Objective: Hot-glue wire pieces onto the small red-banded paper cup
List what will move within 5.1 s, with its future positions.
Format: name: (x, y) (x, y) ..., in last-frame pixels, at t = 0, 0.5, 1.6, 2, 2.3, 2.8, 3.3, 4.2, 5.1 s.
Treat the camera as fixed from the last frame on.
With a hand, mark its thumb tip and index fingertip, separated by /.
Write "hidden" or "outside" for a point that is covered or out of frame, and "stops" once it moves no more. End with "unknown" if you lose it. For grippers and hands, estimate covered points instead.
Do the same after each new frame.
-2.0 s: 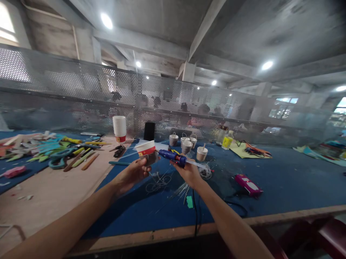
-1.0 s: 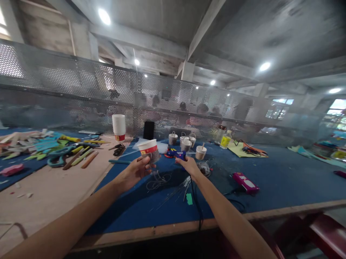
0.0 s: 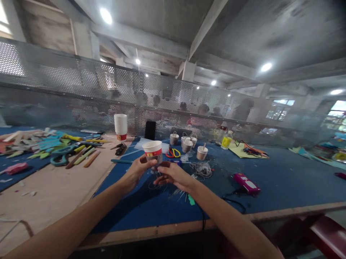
small red-banded paper cup: (153, 153) (154, 153) (157, 155) stops
long looped gray wire strand: (157, 183) (162, 177) (165, 176) stops
left hand: (157, 161)/(157, 154) (157, 161)/(159, 156) (158, 163)/(161, 159) (158, 164)/(162, 159) (158, 165)/(163, 159) (159, 164)/(162, 159) (159, 162)/(159, 157) (160, 164)/(160, 160) (158, 162)/(162, 160)
right hand: (157, 167)/(155, 166) (167, 155)/(167, 158) (169, 156)/(170, 158) (168, 157)/(170, 159) (167, 157)/(169, 160) (167, 157)/(169, 161) (168, 157)/(170, 160) (164, 159)/(166, 164) (164, 157)/(167, 162)

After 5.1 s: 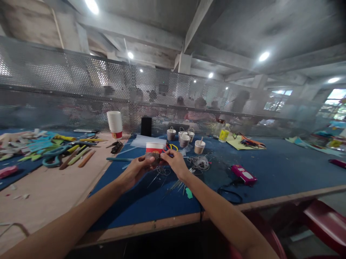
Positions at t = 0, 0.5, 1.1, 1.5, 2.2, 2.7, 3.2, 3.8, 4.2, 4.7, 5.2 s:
small red-banded paper cup: (155, 152) (148, 149) stops
blue hot glue gun: hidden hidden (172, 159) (173, 154) (172, 143) (169, 154) (167, 158) stops
left hand: (155, 158)/(158, 156) (150, 153)/(153, 151) (147, 153)/(149, 152) (147, 153)/(148, 152) (149, 155)/(149, 149) (149, 155)/(149, 151) stops
right hand: (160, 153)/(163, 157) (157, 159)/(159, 161) (172, 162)/(179, 161) (175, 159)/(181, 162) (171, 150)/(170, 152) (167, 159)/(168, 157) (166, 163)/(166, 162) stops

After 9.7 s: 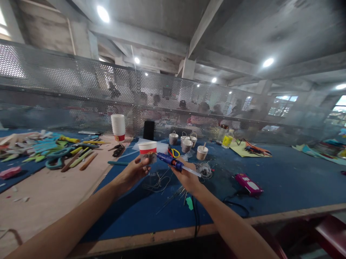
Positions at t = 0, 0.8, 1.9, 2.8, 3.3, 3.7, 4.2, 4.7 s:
blue hot glue gun: (170, 161) (171, 162) (171, 161) (171, 160) (177, 153) (175, 155) (171, 165) hidden
right hand: (172, 166)/(173, 165) (172, 166)/(174, 166) (172, 166)/(174, 166) (173, 165)/(174, 164) (174, 159)/(177, 159) (174, 159)/(176, 163) (171, 167)/(177, 170) (147, 169)/(150, 161)

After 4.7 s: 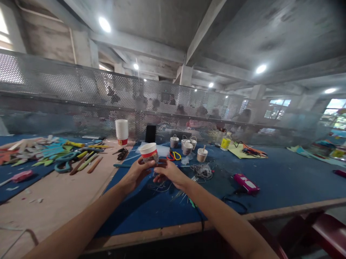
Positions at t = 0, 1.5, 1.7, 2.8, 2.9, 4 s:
small red-banded paper cup: (149, 153) (158, 158) stops
left hand: (156, 162)/(155, 156) (158, 165)/(160, 159) stops
right hand: (153, 170)/(154, 163) (167, 158)/(167, 162) stops

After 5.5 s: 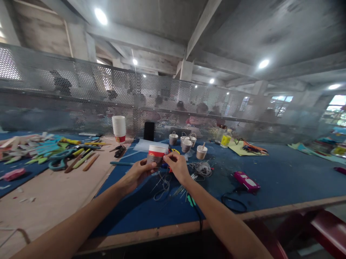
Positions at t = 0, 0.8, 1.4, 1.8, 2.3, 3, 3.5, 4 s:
right hand: (165, 156)/(165, 160) (163, 158)/(164, 161) (163, 158)/(164, 162) (163, 157)/(165, 161) (163, 157)/(165, 161) (162, 158)/(164, 161) (163, 157)/(164, 161) (156, 165)/(158, 167)

